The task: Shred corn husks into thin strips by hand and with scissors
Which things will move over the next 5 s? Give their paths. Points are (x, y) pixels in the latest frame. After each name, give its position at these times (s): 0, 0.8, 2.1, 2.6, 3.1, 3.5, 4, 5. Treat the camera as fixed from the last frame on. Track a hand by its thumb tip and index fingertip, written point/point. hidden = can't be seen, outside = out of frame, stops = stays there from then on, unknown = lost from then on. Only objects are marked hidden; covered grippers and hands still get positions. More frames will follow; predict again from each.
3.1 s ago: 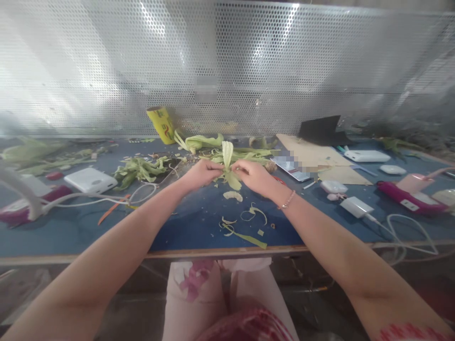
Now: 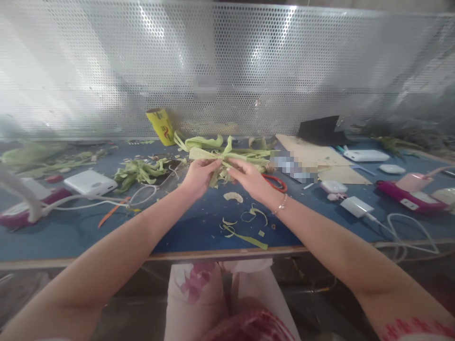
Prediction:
pale green corn husk bundle: (223, 159) (222, 165) (227, 167) (226, 171) (225, 169) (227, 168) (227, 163) (215, 162)
left hand: (226, 161)/(225, 159) (220, 162)/(223, 164) (227, 164)/(221, 164) (229, 174)/(225, 167) (225, 168)/(221, 161) (223, 167)/(223, 162) (225, 170)/(226, 156) (218, 159)/(208, 161)
right hand: (227, 169)/(223, 160) (230, 170)/(229, 159) (229, 172)/(235, 172) (233, 172)/(235, 175) (233, 172)/(233, 174) (234, 171)/(235, 172) (231, 166)/(236, 169) unknown

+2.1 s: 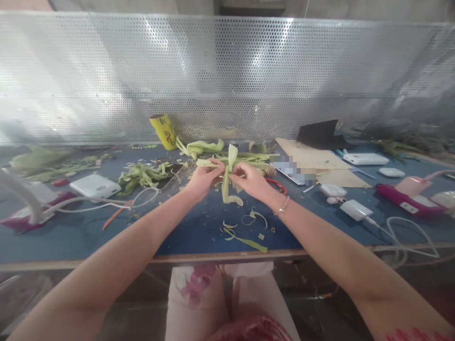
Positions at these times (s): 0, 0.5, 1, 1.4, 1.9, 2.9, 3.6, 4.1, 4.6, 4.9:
pale green corn husk bundle: (227, 170) (226, 175) (226, 172) (228, 172) (228, 167) (216, 166) (219, 169) (215, 167) (220, 179) (224, 174)
left hand: (227, 168)/(222, 168) (230, 177)/(226, 170) (225, 172)/(222, 165) (224, 171)/(223, 166) (226, 173)/(226, 160) (219, 163)/(210, 165) (221, 165)/(216, 168) (212, 159)/(214, 168) unknown

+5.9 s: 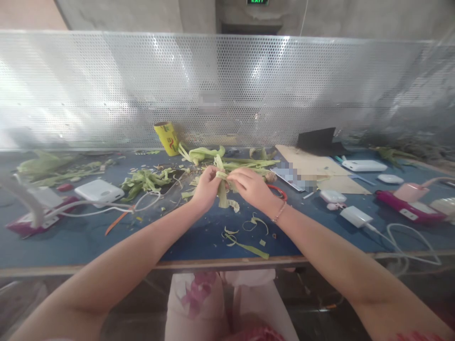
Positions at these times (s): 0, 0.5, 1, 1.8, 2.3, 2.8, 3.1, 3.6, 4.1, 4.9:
pale green corn husk bundle: (222, 178) (221, 180) (223, 179) (224, 176) (229, 177) (229, 177) (229, 178) (224, 178) (227, 178) (231, 186)
left hand: (226, 173)/(221, 174) (223, 176)/(219, 176) (224, 179)/(221, 178) (230, 176)/(223, 177) (236, 181)/(227, 179) (238, 183)/(226, 180) (235, 184)/(225, 181) (228, 175)/(217, 175) (230, 180)/(220, 177) (239, 189)/(236, 182)
right hand: (235, 181)/(225, 181) (228, 191)/(221, 181) (230, 179)/(227, 182) (230, 176)/(235, 183) (232, 174)/(236, 178) (232, 174)/(239, 179) (232, 173)/(240, 181) (231, 188)/(233, 189) (234, 183)/(234, 174) (233, 177)/(234, 180)

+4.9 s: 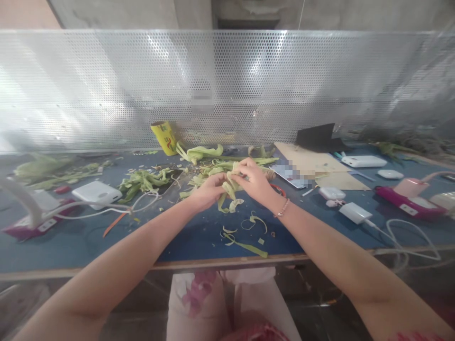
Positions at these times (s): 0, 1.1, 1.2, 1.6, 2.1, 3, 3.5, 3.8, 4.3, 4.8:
left hand: (237, 188)/(234, 181) (235, 180)/(233, 178) (234, 178)/(232, 177) (239, 184)/(237, 183) (236, 183)/(230, 178) (228, 179)/(227, 175) (229, 179)/(225, 173) (231, 178)/(225, 176) stops
right hand: (231, 176)/(232, 179) (234, 171)/(237, 178) (236, 170)/(238, 176) (234, 169)/(229, 167) (231, 180)/(228, 182) (233, 180)/(228, 176) (231, 180)/(229, 184) (232, 177)/(234, 187) (232, 175)/(233, 178) (233, 176)/(234, 181)

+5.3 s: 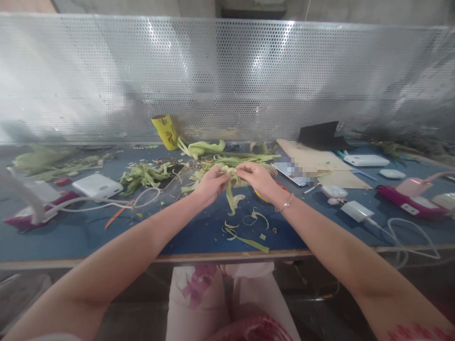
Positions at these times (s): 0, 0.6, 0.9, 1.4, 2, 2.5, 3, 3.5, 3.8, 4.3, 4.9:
left hand: (234, 174)/(229, 172) (235, 174)/(228, 172) (234, 175)/(230, 172) (234, 174)/(233, 169) (234, 175)/(236, 170) (235, 178)/(238, 170) (236, 172)/(236, 175) (234, 170)/(233, 177) (234, 171)/(234, 173) (232, 168)/(233, 170) (228, 166)/(228, 171)
right hand: (234, 171)/(234, 174) (235, 172)/(236, 175) (233, 173)/(234, 175) (232, 173)/(234, 177) (235, 172)/(237, 176) (237, 173)/(239, 174) (239, 172)/(237, 174) (237, 174)/(230, 173) (232, 177)/(230, 174) (233, 174)/(230, 178) (228, 177)/(226, 180)

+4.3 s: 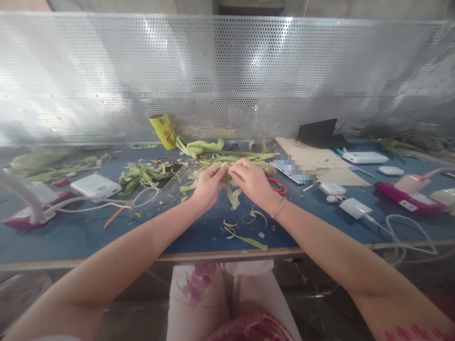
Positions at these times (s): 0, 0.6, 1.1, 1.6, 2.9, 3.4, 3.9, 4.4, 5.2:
left hand: (230, 167)/(231, 168) (226, 165)/(226, 170) (220, 160)/(224, 162) (224, 163)/(226, 165) (215, 164)/(221, 164) (221, 168)/(224, 167) (220, 162)/(221, 168) (221, 162)/(221, 166) (219, 167)/(221, 167)
right hand: (231, 173)/(228, 176) (226, 176)/(225, 178) (246, 157)/(243, 155) (236, 162)/(238, 165) (237, 163)/(239, 168) (242, 158)/(243, 163) (237, 161)/(236, 164) (241, 159)/(241, 162) unknown

